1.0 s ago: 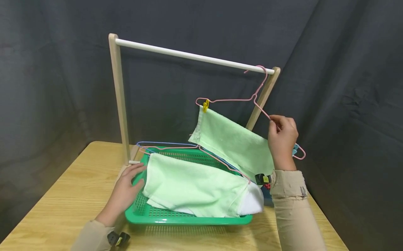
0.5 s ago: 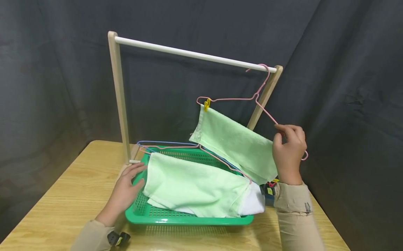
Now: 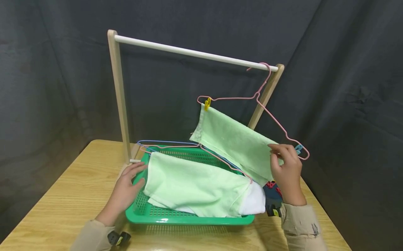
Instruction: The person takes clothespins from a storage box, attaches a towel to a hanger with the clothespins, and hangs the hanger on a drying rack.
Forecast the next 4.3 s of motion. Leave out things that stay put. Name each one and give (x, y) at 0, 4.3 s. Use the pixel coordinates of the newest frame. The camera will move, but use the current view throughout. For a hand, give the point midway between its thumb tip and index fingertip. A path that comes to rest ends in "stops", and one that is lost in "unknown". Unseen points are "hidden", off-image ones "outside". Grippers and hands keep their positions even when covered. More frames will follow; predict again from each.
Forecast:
right hand: (276, 149) (260, 182)

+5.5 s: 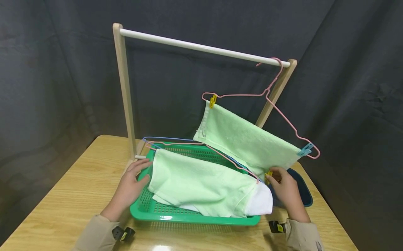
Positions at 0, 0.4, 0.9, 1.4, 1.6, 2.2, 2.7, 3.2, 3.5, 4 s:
yellow clothespin: (268, 176) (269, 172) (271, 169) stops
left hand: (150, 169) (150, 169) (150, 169) (151, 167) (150, 163) (156, 143) (164, 144) (165, 151) (164, 150) (155, 153)
right hand: (273, 175) (275, 169) (278, 166) stops

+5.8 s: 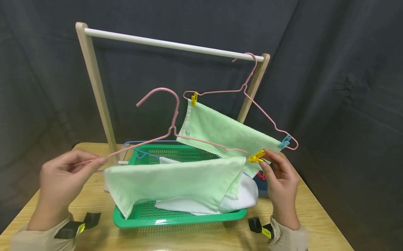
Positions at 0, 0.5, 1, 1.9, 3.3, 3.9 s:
pink wire hanger: (173, 137) (177, 138) (178, 142) (179, 146) (181, 135) (178, 133)
yellow clothespin: (256, 157) (255, 161) (248, 162) (246, 162) (249, 161) (246, 157)
left hand: (99, 162) (105, 162) (104, 164) (102, 166) (107, 157) (105, 156)
right hand: (268, 157) (265, 163) (258, 167) (253, 166) (258, 163) (269, 166)

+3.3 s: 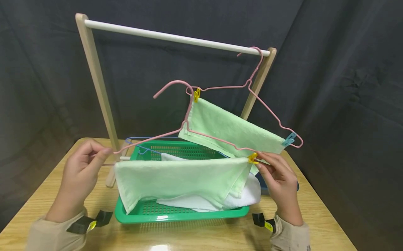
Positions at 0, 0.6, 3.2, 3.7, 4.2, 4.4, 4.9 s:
yellow clothespin: (253, 159) (250, 155) (242, 156) stops
right hand: (262, 161) (272, 164) unknown

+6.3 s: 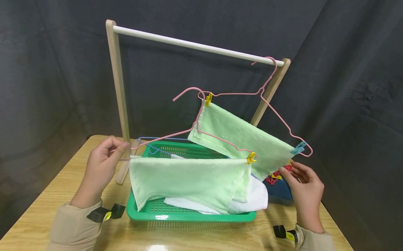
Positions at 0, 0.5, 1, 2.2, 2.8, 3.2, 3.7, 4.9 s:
pink wire hanger: (195, 131) (195, 132) (196, 132) (200, 134) (202, 135) stops
light green towel: (189, 179) (189, 180) (189, 180) (193, 180) (194, 180) (192, 182) (187, 183) (200, 182)
red clothespin: (283, 171) (279, 163) (266, 157) (217, 148) (192, 151) (179, 153) (167, 155) (146, 162)
right hand: (291, 166) (289, 159) (276, 154) (224, 149) (197, 153) (183, 156) (171, 159) (148, 165)

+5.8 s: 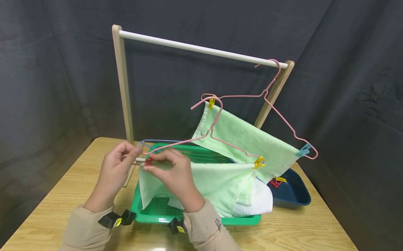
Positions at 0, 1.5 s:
yellow clothespin: (259, 162) (261, 171)

